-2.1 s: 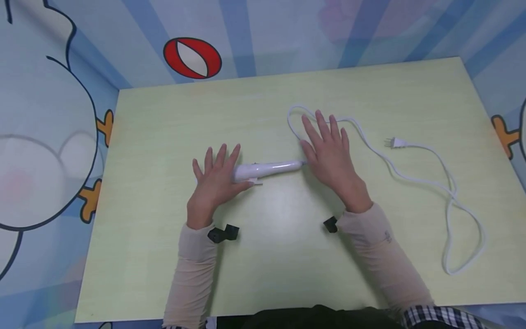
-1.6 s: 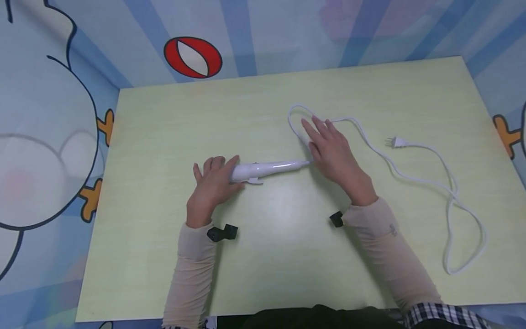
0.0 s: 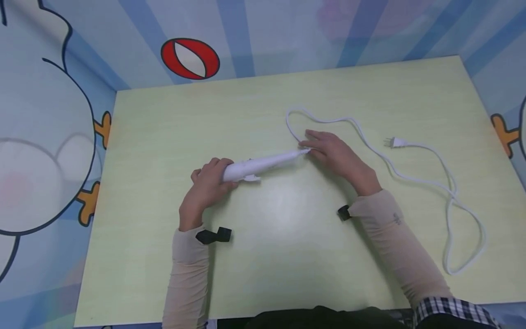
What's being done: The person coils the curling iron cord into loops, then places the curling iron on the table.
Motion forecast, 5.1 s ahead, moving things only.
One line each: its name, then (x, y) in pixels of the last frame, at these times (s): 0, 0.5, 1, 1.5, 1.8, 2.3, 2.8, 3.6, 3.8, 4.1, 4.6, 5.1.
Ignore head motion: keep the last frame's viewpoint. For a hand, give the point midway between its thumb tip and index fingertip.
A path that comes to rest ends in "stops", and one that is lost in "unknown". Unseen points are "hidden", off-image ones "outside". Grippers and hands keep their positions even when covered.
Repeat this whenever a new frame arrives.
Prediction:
white corded curling iron: (247, 167) (248, 160) (251, 153) (253, 149) (257, 146) (263, 151) (265, 162) (265, 183) (265, 182) (266, 178) (260, 172) (250, 149)
left hand: (237, 174) (238, 169) (239, 165) (242, 163) (246, 161) (254, 165) (258, 176) (252, 193) (252, 192) (251, 191) (249, 183) (241, 163)
right hand: (301, 150) (299, 139) (296, 146) (294, 147) (289, 150) (282, 148) (275, 148) (274, 159) (277, 155) (277, 152) (280, 146) (283, 139)

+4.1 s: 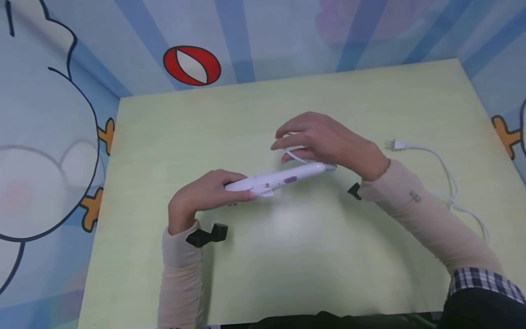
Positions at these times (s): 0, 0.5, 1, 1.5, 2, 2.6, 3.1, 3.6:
white corded curling iron: (267, 182) (262, 176) (252, 153) (243, 138) (240, 140) (245, 151) (251, 163) (258, 163)
left hand: (252, 194) (251, 187) (242, 167) (235, 157) (234, 159) (234, 168) (237, 176) (242, 177)
right hand: (278, 156) (281, 150) (284, 143) (289, 146) (289, 151) (283, 148) (291, 146) (296, 138)

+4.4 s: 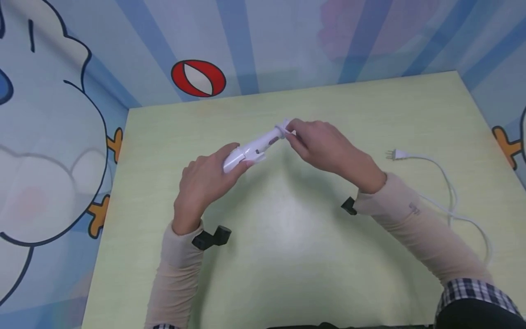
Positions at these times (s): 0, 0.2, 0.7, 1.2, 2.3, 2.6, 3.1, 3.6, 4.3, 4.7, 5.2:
white corded curling iron: (255, 148) (252, 144) (250, 141) (253, 150) (262, 175) (263, 167) (258, 152) (250, 138) (250, 140) (255, 155) (265, 178)
left hand: (246, 157) (243, 156) (244, 153) (243, 163) (250, 185) (252, 177) (246, 161) (241, 149) (244, 151) (246, 165) (252, 184)
right hand: (284, 139) (283, 139) (279, 146) (284, 152) (291, 153) (289, 149) (282, 140) (280, 143) (278, 145) (286, 154) (291, 161)

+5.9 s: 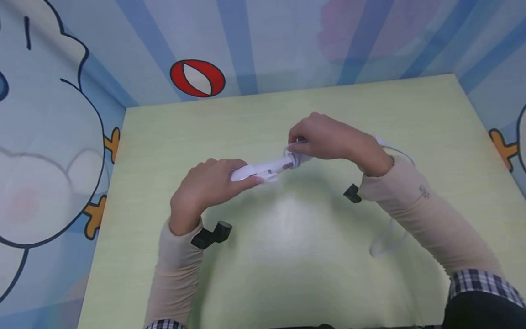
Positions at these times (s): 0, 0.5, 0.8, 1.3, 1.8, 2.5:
white corded curling iron: (266, 169) (259, 142) (254, 135) (254, 135) (255, 150) (268, 183)
left hand: (256, 178) (249, 154) (247, 148) (247, 150) (246, 162) (254, 189)
right hand: (288, 153) (282, 138) (282, 140) (277, 140) (287, 152) (297, 165)

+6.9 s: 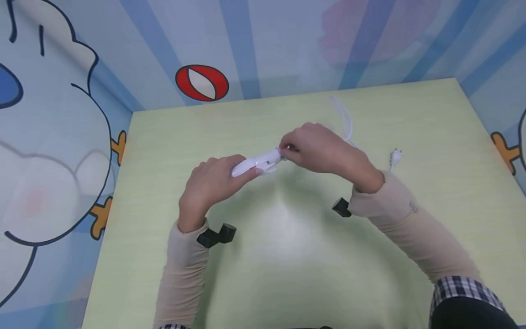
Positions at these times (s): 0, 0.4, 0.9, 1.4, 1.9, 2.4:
white corded curling iron: (265, 161) (261, 140) (257, 138) (260, 153) (267, 188) (278, 200)
left hand: (254, 172) (250, 153) (249, 152) (248, 168) (249, 193) (259, 203)
right hand: (279, 156) (278, 142) (277, 146) (288, 157) (298, 173) (300, 181)

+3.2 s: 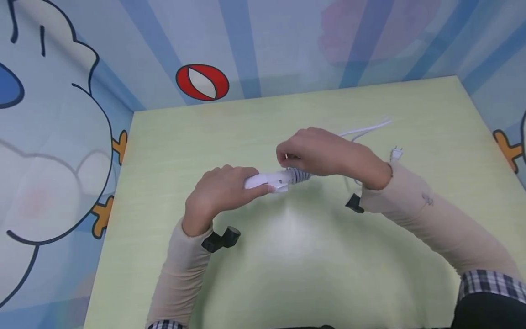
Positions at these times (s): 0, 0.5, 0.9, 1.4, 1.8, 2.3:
white corded curling iron: (278, 180) (267, 141) (263, 137) (264, 149) (266, 172) (277, 196)
left hand: (263, 187) (258, 154) (255, 150) (255, 161) (251, 180) (258, 200)
right hand: (282, 166) (282, 144) (282, 152) (286, 156) (299, 162) (296, 174)

